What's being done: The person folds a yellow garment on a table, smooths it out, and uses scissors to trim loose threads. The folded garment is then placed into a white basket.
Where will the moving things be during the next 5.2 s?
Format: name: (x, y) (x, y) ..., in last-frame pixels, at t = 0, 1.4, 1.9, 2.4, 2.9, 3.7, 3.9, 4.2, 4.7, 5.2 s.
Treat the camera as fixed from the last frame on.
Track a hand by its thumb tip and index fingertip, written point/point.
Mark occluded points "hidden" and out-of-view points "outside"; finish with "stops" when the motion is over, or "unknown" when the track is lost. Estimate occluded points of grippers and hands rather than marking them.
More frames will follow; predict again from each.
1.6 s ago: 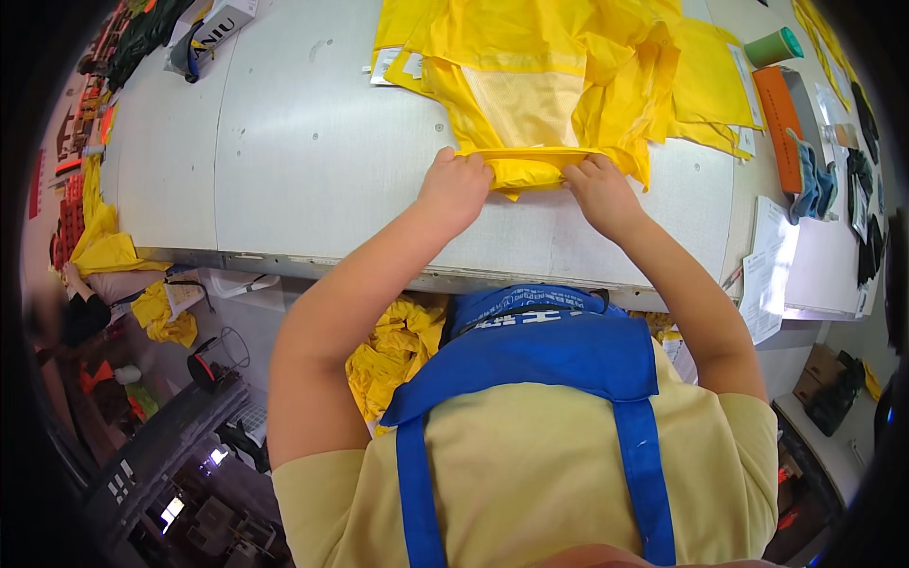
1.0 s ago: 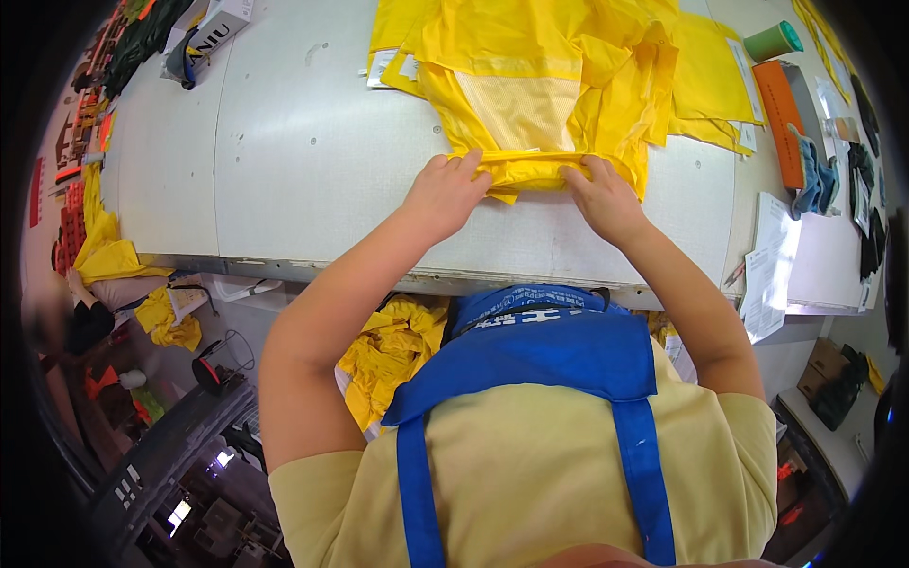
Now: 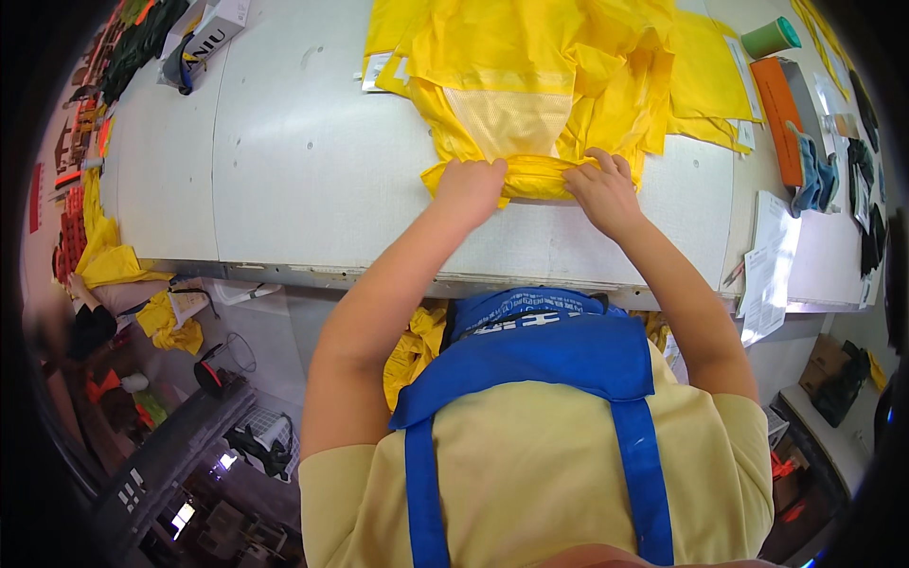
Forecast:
yellow zippered rain jacket: (533, 91) (539, 99) (546, 94) (549, 93) (597, 33) (554, 129) (550, 125) (545, 113) (506, 115) (516, 111)
left hand: (494, 185)/(493, 178) (582, 202)/(575, 202) (504, 180)/(499, 177) (488, 189)/(483, 173) (564, 60)/(606, 63) (441, 134)/(470, 100) (440, 123)/(461, 103) (396, 147)/(397, 114) (360, 243)/(317, 221) (659, 188)/(647, 148)
right hand: (576, 186)/(572, 174) (593, 207)/(596, 200) (618, 202)/(623, 198) (536, 200)/(538, 159) (665, 68)/(690, 25) (609, 258)/(624, 243) (612, 297)/(609, 282) (633, 291)/(629, 267) (701, 169)/(702, 169) (669, 134)/(656, 130)

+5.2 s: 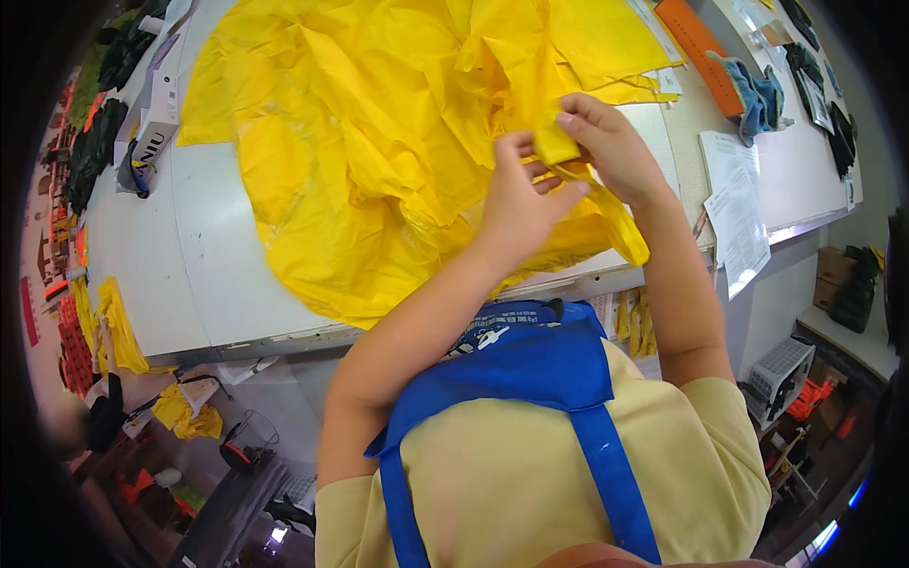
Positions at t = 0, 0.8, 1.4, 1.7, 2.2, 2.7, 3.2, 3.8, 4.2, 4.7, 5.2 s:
yellow zippered rain jacket: (405, 149) (384, 165) (403, 157) (406, 113) (382, 101) (298, 204) (298, 205) (308, 223) (326, 210) (326, 208) (285, 249)
left hand: (565, 173)/(545, 137) (495, 196)/(508, 178) (283, 258)/(264, 249) (448, 287)/(446, 256) (282, 135)/(249, 143) (269, 273)/(264, 248) (324, 225)/(333, 213) (285, 278)/(282, 238) (287, 293)/(288, 256) (275, 298)/(283, 271) (271, 313)/(263, 277)
right hand: (561, 115)/(549, 116) (573, 264)/(568, 253) (625, 65)/(622, 66) (559, 29)/(573, 43) outside (387, 253)/(350, 256) (408, 311)/(379, 297) (429, 198)/(416, 164) (424, 285)/(423, 273) (399, 291)/(406, 285) (446, 227)/(439, 198)

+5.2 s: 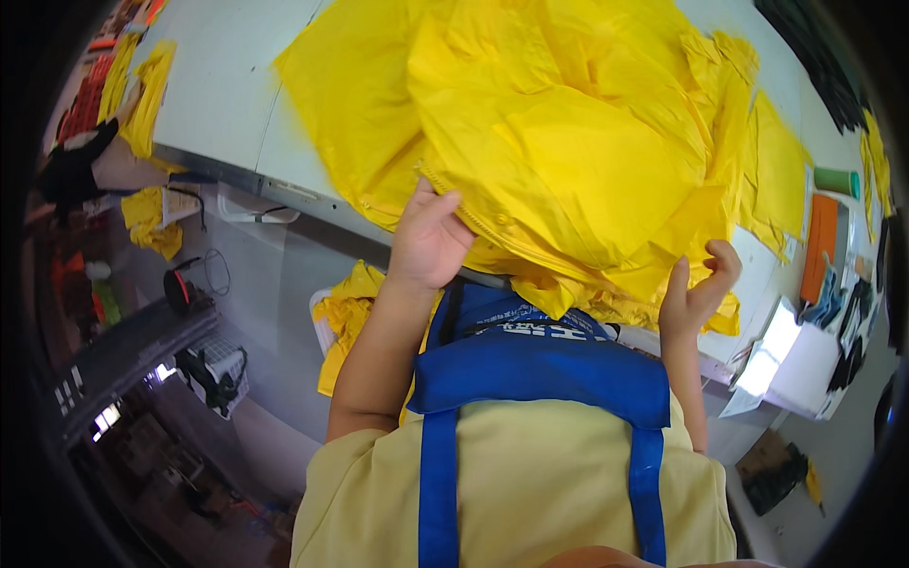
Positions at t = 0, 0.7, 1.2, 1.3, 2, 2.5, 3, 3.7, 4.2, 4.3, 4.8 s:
yellow zippered rain jacket: (533, 149) (522, 139) (511, 130) (504, 130) (522, 136) (517, 131) (521, 120) (543, 121) (532, 156) (532, 154) (548, 159)
left hand: (458, 197)/(461, 149) (476, 190)/(477, 173) (482, 212)/(475, 195) (484, 215)/(482, 202) (382, 198)/(373, 193) (363, 181)/(358, 178) (419, 170)/(416, 164) (465, 186)/(449, 170) (348, 185)/(359, 182) (351, 183)/(359, 176) (673, 104)/(653, 87)
right hand: (687, 260)/(712, 243) (484, 243)/(471, 171) (468, 184)/(476, 164) (458, 201)/(459, 180) (454, 207)/(461, 196) (446, 198)/(454, 189) (446, 168)/(469, 161) (590, 174)/(602, 111) (712, 124)/(736, 141) (707, 117)/(723, 125) (593, 298)/(603, 273)

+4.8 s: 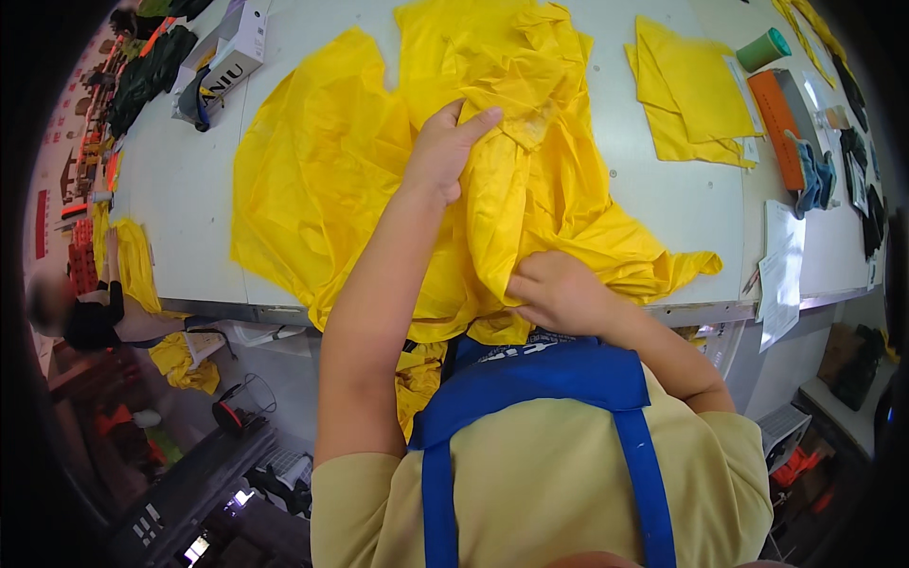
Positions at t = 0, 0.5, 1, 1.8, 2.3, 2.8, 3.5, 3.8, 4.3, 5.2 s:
yellow zippered rain jacket: (454, 206) (460, 192) (445, 189) (442, 197) (432, 211) (435, 196) (473, 193) (488, 202) (452, 198) (456, 131)
left hand: (496, 110)/(490, 98) (504, 142)/(512, 122) (490, 228)/(485, 214) (466, 223)/(461, 202) (203, 161)/(210, 139) (308, 307)/(311, 306) (311, 259)/(310, 243) (254, 238)/(252, 218) (255, 270)/(272, 234) unknown
right hand: (519, 315)/(515, 291) (616, 129)/(577, 121) (615, 170)/(607, 151) (557, 206)/(555, 189) (626, 243)/(623, 211) (616, 262)/(619, 258) (690, 229)/(687, 218) (760, 253)/(761, 249) (373, 273)/(398, 286) (700, 304)/(706, 327)

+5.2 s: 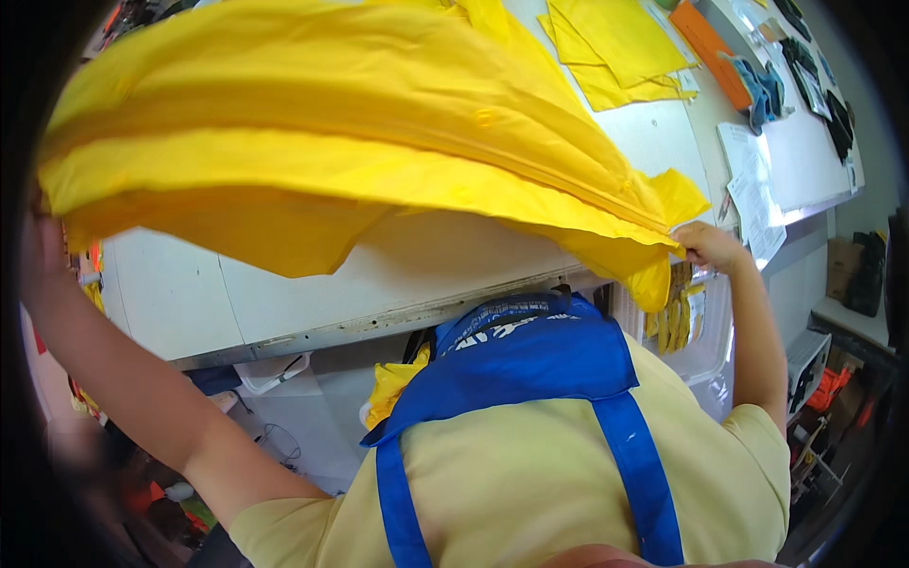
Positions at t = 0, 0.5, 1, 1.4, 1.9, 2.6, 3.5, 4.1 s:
yellow zippered rain jacket: (391, 135) (441, 197) (445, 201) (445, 198) (445, 202) (433, 201) (415, 202) (403, 207)
right hand: (672, 233)/(685, 254) (616, 244)/(617, 223) (608, 241)/(610, 237) (606, 241)/(609, 232) (604, 237)/(610, 229) (526, 229)/(525, 221) (476, 253)/(482, 243) (497, 238)/(500, 224)

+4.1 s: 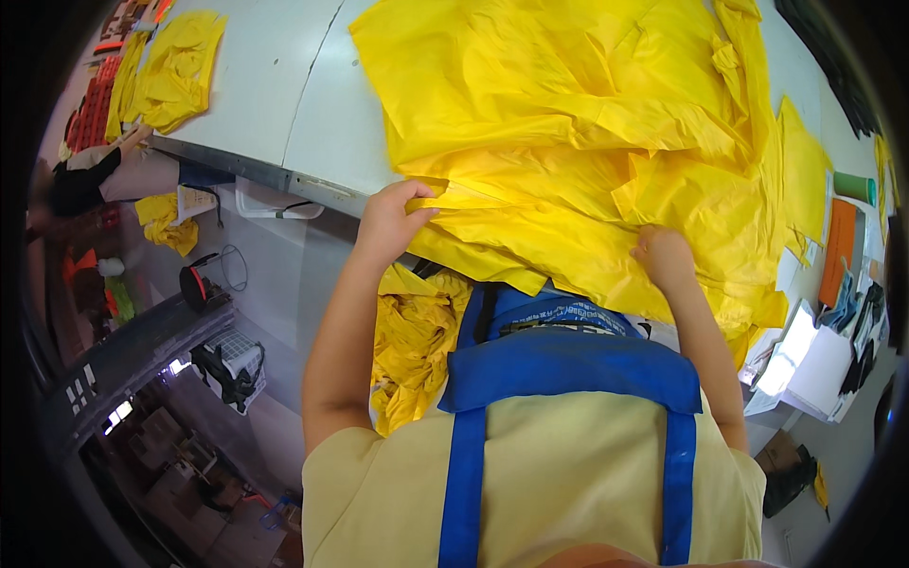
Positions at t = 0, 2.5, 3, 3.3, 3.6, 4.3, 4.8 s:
yellow zippered rain jacket: (575, 156) (594, 111) (664, 185) (646, 170) (646, 171) (632, 179) (630, 178)
small pink thread snips: (765, 355) (765, 355) (760, 355) (757, 355) (781, 359) (690, 248) (682, 247)
right hand: (632, 252)/(643, 242) (696, 291)/(695, 292) (788, 311)/(786, 312) (754, 351)/(754, 361) (777, 359)/(777, 358) (703, 265)/(697, 244) (682, 260)/(678, 246)

